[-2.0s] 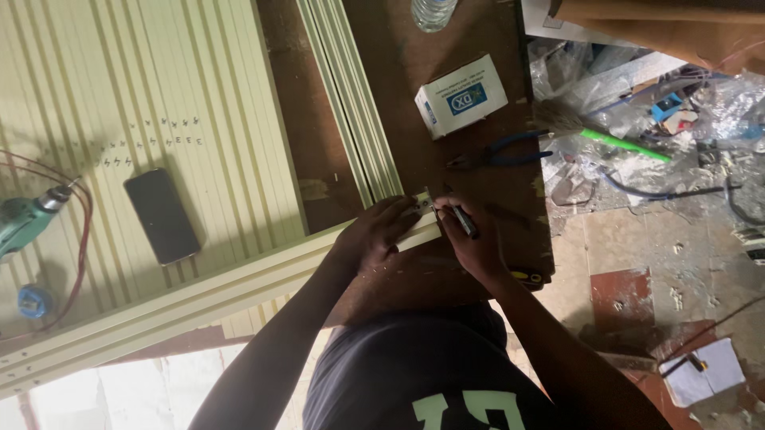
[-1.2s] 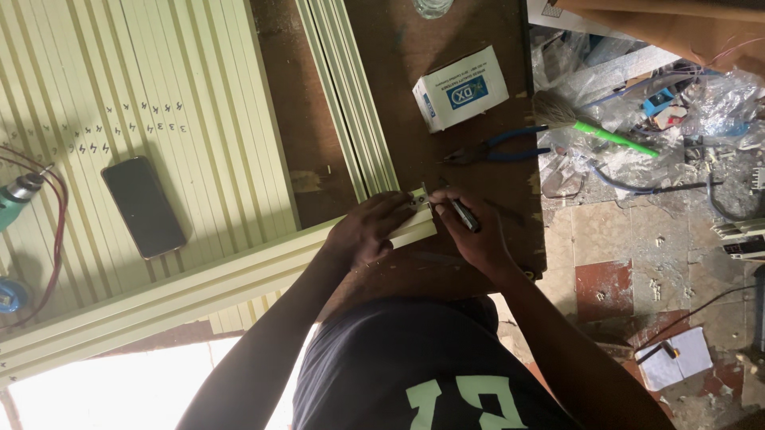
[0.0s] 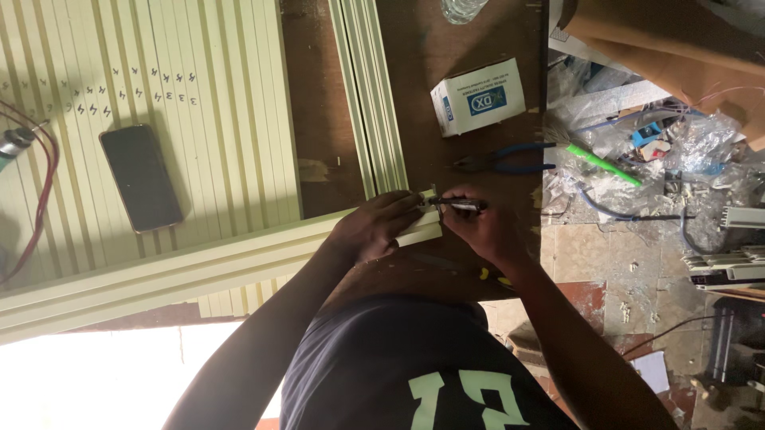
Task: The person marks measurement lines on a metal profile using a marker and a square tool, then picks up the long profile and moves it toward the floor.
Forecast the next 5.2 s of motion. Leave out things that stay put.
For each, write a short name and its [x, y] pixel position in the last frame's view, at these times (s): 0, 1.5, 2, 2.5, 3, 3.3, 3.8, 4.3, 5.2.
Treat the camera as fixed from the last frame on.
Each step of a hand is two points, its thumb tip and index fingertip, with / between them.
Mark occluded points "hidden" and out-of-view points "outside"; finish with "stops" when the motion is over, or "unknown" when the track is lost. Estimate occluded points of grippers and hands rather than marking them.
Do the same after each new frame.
black and silver marker: [461, 204] [464, 208] [449, 206] [471, 204] [493, 189] [459, 194] [517, 178] [517, 176] [445, 171]
small metal square bracket: [429, 199] [430, 198] [427, 197] [430, 199] [428, 197] [432, 193] [477, 173] [481, 173] [410, 164]
long cream metal profile: [215, 252] [215, 252] [215, 252] [215, 252] [215, 252] [215, 252] [202, 255] [201, 222] [187, 239]
left hand: [397, 242]/[423, 208] [396, 243]/[421, 209] [398, 245]/[424, 207] [397, 244]/[421, 208] [400, 244]/[424, 207] [398, 238]/[423, 198] [340, 205]/[335, 200] [338, 178]/[326, 154] [387, 180]/[411, 145]
right hand: [444, 212]/[448, 198] [443, 213]/[444, 199] [430, 212]/[441, 201] [452, 211]/[455, 195] [470, 186]/[467, 173] [437, 201]/[442, 177] [490, 181]/[495, 159] [495, 180]/[497, 159] [420, 173]/[429, 160]

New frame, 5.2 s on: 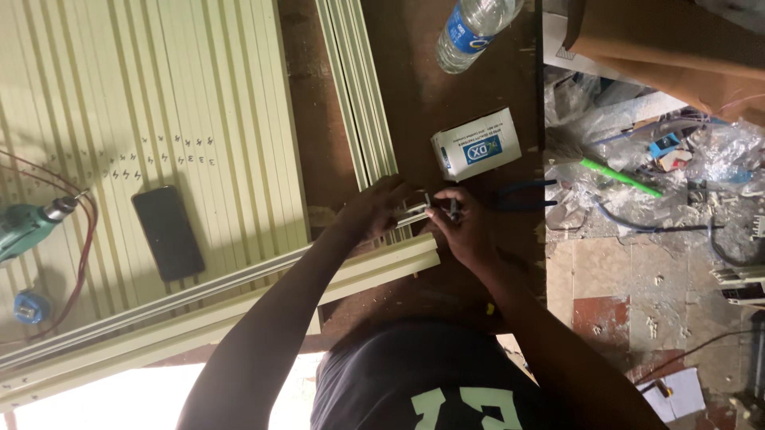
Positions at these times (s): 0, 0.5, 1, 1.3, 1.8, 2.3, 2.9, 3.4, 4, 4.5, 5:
black and silver marker: [453, 209] [467, 233] [460, 217] [450, 218] [445, 218] [441, 223] [459, 218] [447, 219] [453, 221] [440, 217] [455, 225]
long cream metal profile: [215, 285] [214, 278] [211, 275] stops
left hand: [398, 217]/[421, 185] [399, 218]/[433, 207] [403, 217]/[433, 207] [403, 221]/[431, 210] [403, 222]/[430, 210] [403, 219]/[431, 209] [403, 217]/[434, 208] [404, 222]/[431, 210] [411, 217]/[436, 208] [404, 217]/[431, 206] [400, 212]/[437, 198]
right hand: [428, 211]/[437, 199] [447, 223]/[444, 216] [440, 222]/[441, 210] [433, 222]/[435, 211] [425, 220]/[441, 218] [427, 227]/[434, 211] [443, 222]/[447, 210] [428, 219]/[447, 220] [437, 224]/[443, 215] [421, 218]/[434, 218] [433, 222]/[439, 209]

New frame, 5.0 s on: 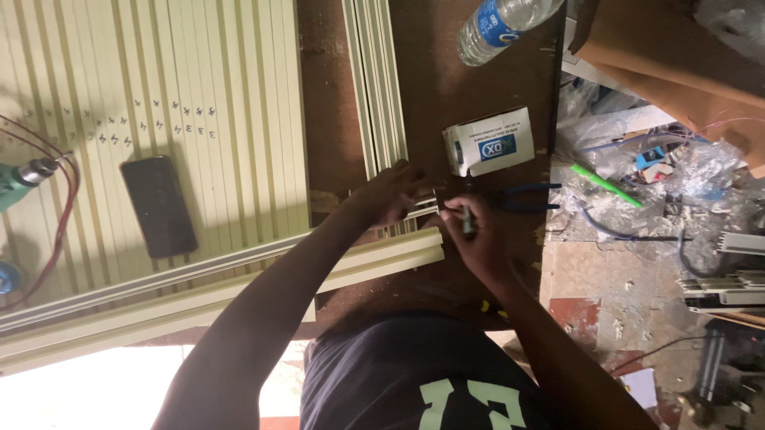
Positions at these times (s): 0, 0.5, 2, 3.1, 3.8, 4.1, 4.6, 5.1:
black and silver marker: [466, 220] [449, 212] [473, 225] [456, 222] [457, 228] [453, 226] [465, 215] [469, 215]
small metal square bracket: [428, 199] [435, 186] [426, 212] [428, 214] [429, 216] [428, 214] [434, 209] [448, 217]
left hand: [407, 204]/[446, 191] [384, 243]/[403, 222] [405, 242]/[423, 223] [405, 247]/[427, 226] [408, 247]/[427, 224] [405, 248]/[425, 226] [409, 245]/[427, 221] [382, 232]/[399, 202]
right hand: [443, 216]/[450, 203] [437, 204]/[443, 191] [454, 216]/[454, 204] [441, 223]/[448, 213] [441, 231]/[443, 215] [435, 228]/[441, 219] [440, 219]/[448, 202] [441, 230]/[447, 210]

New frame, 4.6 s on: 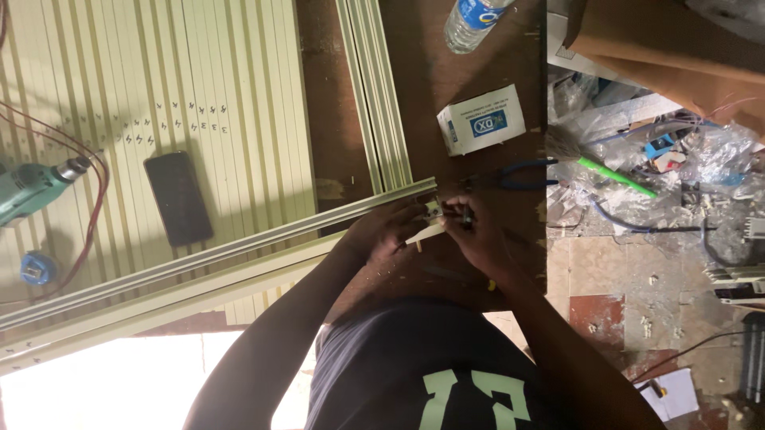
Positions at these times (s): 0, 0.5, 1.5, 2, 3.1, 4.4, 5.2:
black and silver marker: [465, 216] [470, 217] [501, 201] [504, 202] [493, 193] [478, 222] [474, 216]
small metal square bracket: [435, 210] [449, 219] [457, 205] [461, 203] [451, 200] [431, 213] [436, 217]
left hand: [411, 246]/[428, 222] [385, 233]/[401, 203] [383, 212]/[389, 199] [390, 221]/[396, 197] [393, 222]/[399, 215] [418, 222]/[448, 191] [435, 222]/[454, 199]
right hand: [441, 220]/[448, 204] [441, 231]/[448, 211] [469, 205]/[475, 190] [473, 206]/[484, 193] [462, 198]/[473, 185] [458, 224]/[460, 211] [453, 217]/[456, 210]

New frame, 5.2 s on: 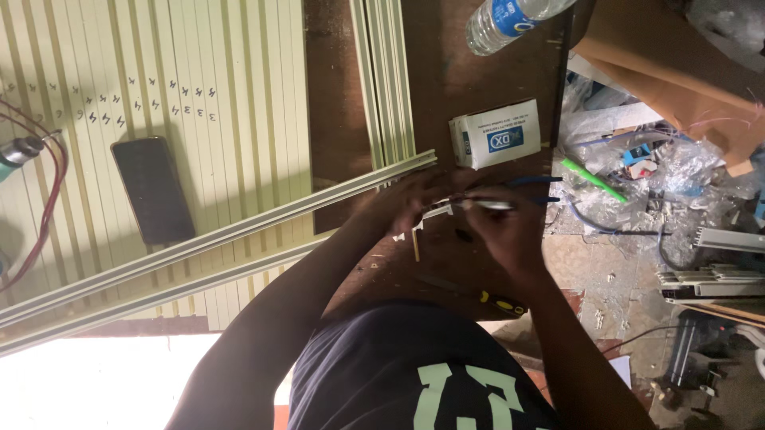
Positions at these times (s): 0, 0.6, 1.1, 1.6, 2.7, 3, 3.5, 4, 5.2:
black and silver marker: [488, 204] [469, 207] [510, 201] [467, 186] [458, 168] [453, 164] [452, 172] [444, 156] [346, 411]
long cream metal profile: [215, 238] [215, 238] [215, 238] [215, 238] [205, 256] [195, 239] [206, 237] [190, 247] [180, 257]
long cream metal profile: [220, 276] [218, 276] [216, 276] [212, 262] [221, 250] [206, 243] [218, 256] [197, 257] [189, 271]
left hand: [444, 209]/[459, 185] [421, 225]/[453, 188] [444, 202]/[455, 180] [367, 210]/[394, 171] [299, 222]/[301, 205] [299, 210]/[302, 193] [307, 215]/[303, 200] [297, 223]/[299, 198] outside
right hand: [467, 205]/[469, 197] [450, 212]/[453, 199] [497, 190]/[495, 192] [450, 199]/[454, 168] [445, 200]/[442, 174] [440, 195]/[442, 170] [440, 204]/[439, 182] [435, 184]/[436, 158] [360, 427]/[344, 422]

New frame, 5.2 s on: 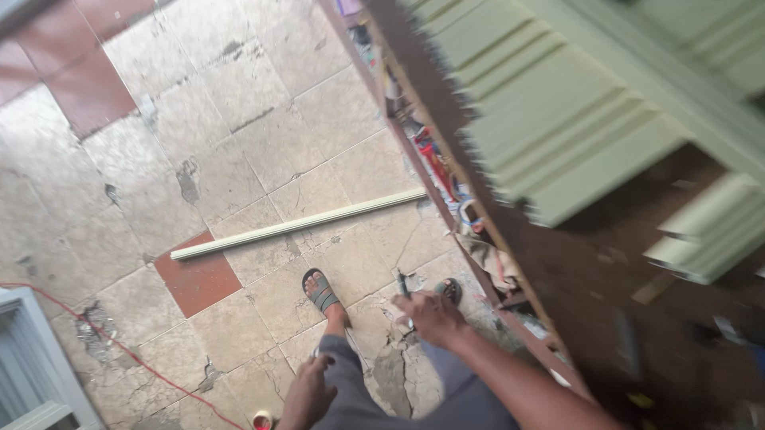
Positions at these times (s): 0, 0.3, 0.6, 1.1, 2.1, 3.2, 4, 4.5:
black and silver marker: [405, 296] [396, 263] [409, 197] [378, 297] [609, 224] outside outside outside
long cream metal profile: [305, 222] [305, 222] [304, 198] [305, 268] [442, 149] [538, 40] [564, 70] [600, 78]
left hand: [331, 386]/[329, 358] [342, 374]/[335, 357] [354, 337]/[349, 329] [355, 311]/[352, 305] [373, 98]/[353, 91] [593, 176]/[637, 153] [669, 191]/[708, 190] [757, 267]/outside
right hand: [399, 318]/[395, 300] [393, 271]/[394, 274] [401, 204]/[408, 196] [389, 280]/[386, 270] [561, 243]/[588, 215] [761, 330]/outside outside outside

